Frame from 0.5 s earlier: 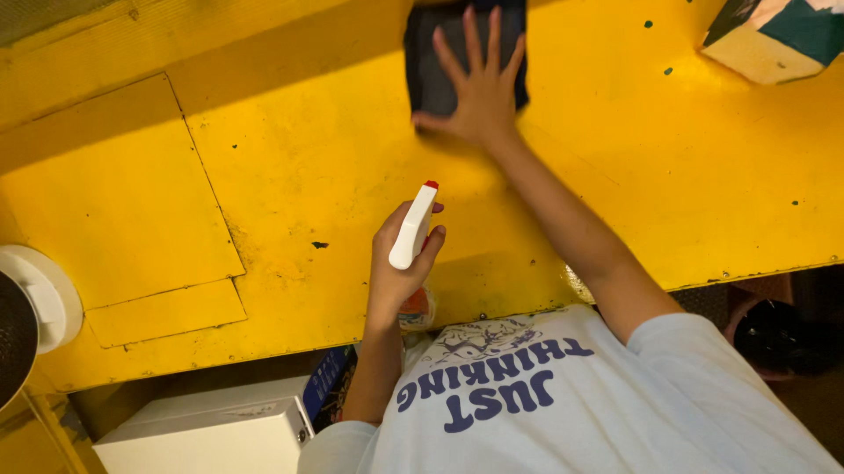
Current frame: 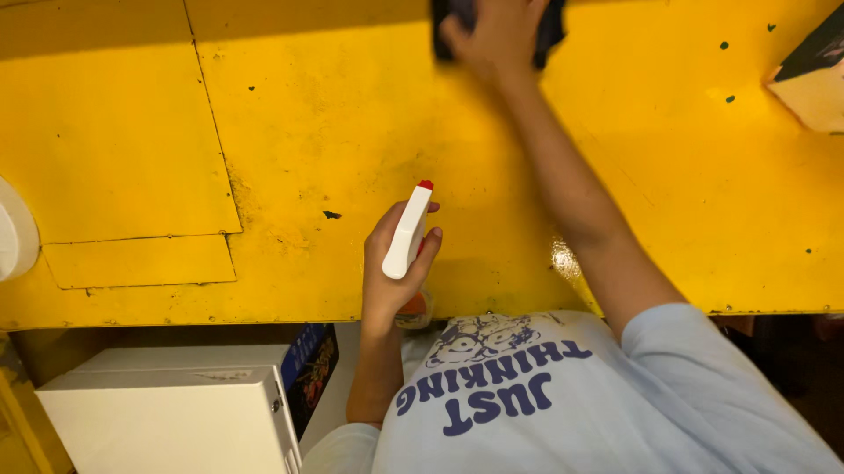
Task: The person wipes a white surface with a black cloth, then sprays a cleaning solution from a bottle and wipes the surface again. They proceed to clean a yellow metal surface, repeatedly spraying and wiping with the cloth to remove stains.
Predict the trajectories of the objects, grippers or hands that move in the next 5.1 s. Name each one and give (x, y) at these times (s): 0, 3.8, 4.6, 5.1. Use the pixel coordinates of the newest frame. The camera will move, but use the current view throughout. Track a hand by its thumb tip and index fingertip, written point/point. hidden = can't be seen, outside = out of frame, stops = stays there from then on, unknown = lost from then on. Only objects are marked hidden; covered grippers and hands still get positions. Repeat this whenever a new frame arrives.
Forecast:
black cloth: hidden hidden (442, 227) (486, 228)
spray bottle with white head and red nozzle: (407, 250) (261, 290) (341, 279) (397, 295)
left hand: (437, 228)/(432, 206) (277, 260)/(261, 241) (368, 259)/(357, 237) (422, 275)/(415, 254)

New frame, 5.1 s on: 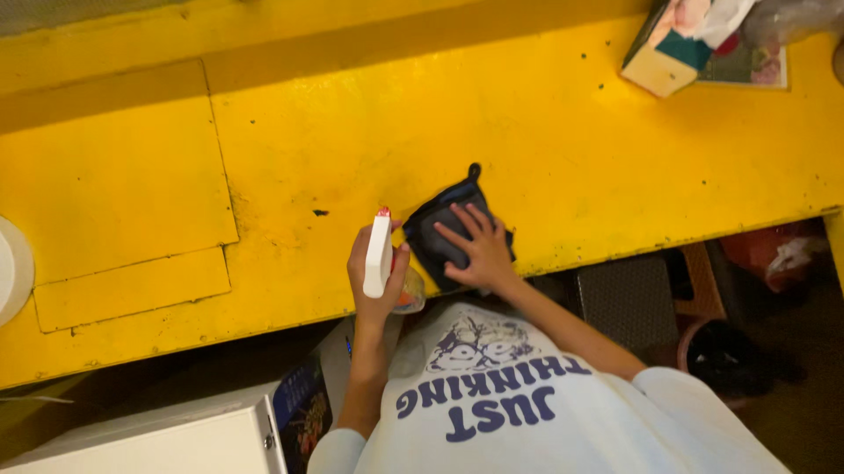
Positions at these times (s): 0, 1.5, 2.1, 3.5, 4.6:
black cloth: (455, 233) (590, 163) (629, 179) (767, 181) (632, 176)
spray bottle with white head and red nozzle: (384, 266) (534, 258) (539, 247) (691, 209) (583, 233)
left hand: (403, 245)/(394, 224) (550, 240)/(552, 211) (554, 237)/(566, 206) (702, 207)/(725, 176) (591, 212)/(589, 188)
right hand: (448, 263)/(438, 223) (570, 189)/(584, 151) (611, 193)/(631, 159) (742, 182)/(766, 155) (620, 200)/(615, 169)

